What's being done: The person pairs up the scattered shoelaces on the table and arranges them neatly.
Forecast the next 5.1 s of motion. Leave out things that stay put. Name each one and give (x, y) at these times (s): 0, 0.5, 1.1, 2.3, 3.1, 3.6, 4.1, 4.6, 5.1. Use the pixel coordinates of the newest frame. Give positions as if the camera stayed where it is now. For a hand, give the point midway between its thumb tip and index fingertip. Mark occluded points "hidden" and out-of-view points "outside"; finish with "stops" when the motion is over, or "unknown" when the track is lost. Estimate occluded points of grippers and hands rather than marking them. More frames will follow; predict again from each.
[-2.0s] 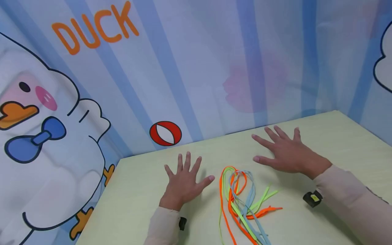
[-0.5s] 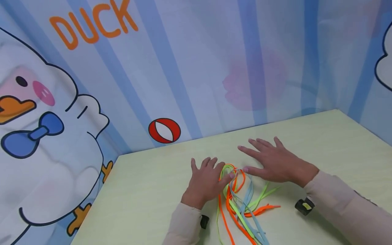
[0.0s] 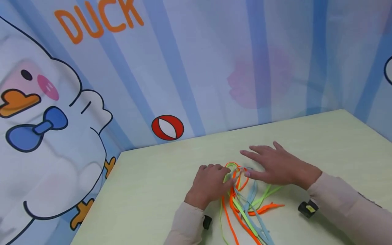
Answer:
light blue shoelace: (241, 169) (243, 169) (244, 178) (243, 180) (240, 177) (237, 170) (236, 166) (234, 163) (233, 159)
left hand: (229, 172) (234, 180) (232, 181) (230, 182) (224, 177) (219, 170) (216, 167) (212, 165) (208, 162)
right hand: (240, 159) (240, 164) (246, 175) (244, 174) (247, 171) (247, 163) (247, 159) (249, 155) (250, 150)

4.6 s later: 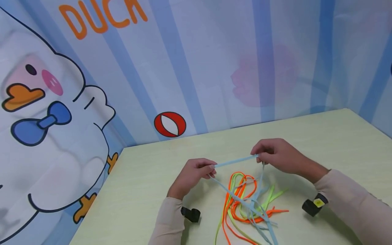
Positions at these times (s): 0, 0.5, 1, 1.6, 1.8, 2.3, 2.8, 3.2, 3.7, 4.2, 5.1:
light blue shoelace: (236, 161) (235, 157) (233, 154) (231, 151) (230, 149) (232, 146) (234, 147) (234, 145) stops
left hand: (214, 163) (210, 159) (202, 154) (195, 150) (193, 150) (190, 149) (189, 150) (187, 150) (185, 149) (183, 149) (178, 150)
right hand: (251, 153) (253, 148) (253, 146) (255, 143) (256, 141) (261, 136) (268, 135) (269, 134) (273, 132) (277, 131) (285, 128)

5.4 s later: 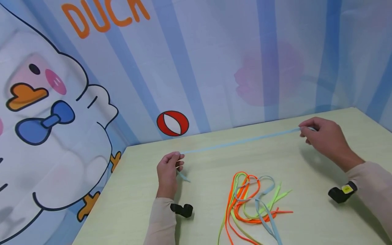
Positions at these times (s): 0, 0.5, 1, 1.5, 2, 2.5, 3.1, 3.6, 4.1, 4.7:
light blue shoelace: (240, 142) (241, 142) (241, 143) (242, 146) (243, 152) (245, 151) (245, 156) stops
left hand: (180, 150) (178, 150) (175, 151) (173, 153) (173, 154) (173, 154) (173, 155) (170, 153) (169, 153) (182, 154)
right hand: (291, 127) (294, 126) (297, 126) (299, 129) (301, 128) (304, 130) (306, 134) (310, 136) (307, 137) (297, 138)

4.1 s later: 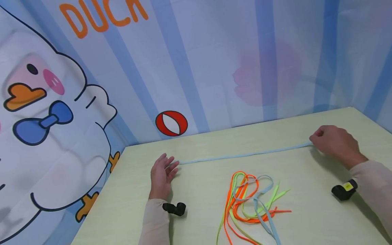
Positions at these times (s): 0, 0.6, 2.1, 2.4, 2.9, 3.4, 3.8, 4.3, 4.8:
light blue shoelace: (263, 176) (263, 176) (263, 176) (263, 176) (263, 177) (263, 178) (261, 174) (259, 168) (257, 165)
left hand: (168, 153) (181, 154) (199, 159) (200, 159) unknown
right hand: (306, 137) (295, 137) (257, 163) (257, 166) (257, 172) (259, 175) (258, 171) (255, 166) (254, 162)

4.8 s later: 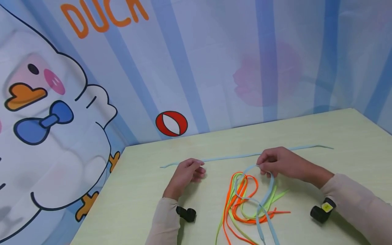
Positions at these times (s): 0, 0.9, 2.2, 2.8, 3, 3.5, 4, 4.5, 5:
light blue shoelace: (257, 165) (254, 167) (252, 167) (248, 164) (248, 164) (247, 162) (244, 159) (243, 156) (242, 155)
left hand: (202, 160) (214, 161) (238, 170) (230, 165) (228, 165) (224, 164) (218, 162) (214, 160) (210, 158)
right hand: (253, 163) (253, 163) (253, 163) (256, 158) (257, 156) (260, 153) (263, 150) (266, 148) (267, 146)

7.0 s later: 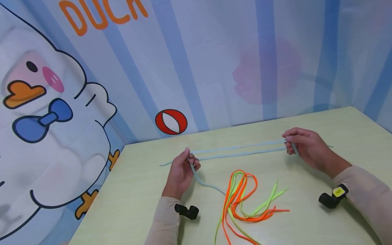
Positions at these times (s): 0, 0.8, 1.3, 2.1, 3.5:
left hand: (190, 150) (187, 149) (184, 148) (178, 148) (169, 149)
right hand: (278, 137) (281, 135) (284, 132) (289, 129) (298, 123)

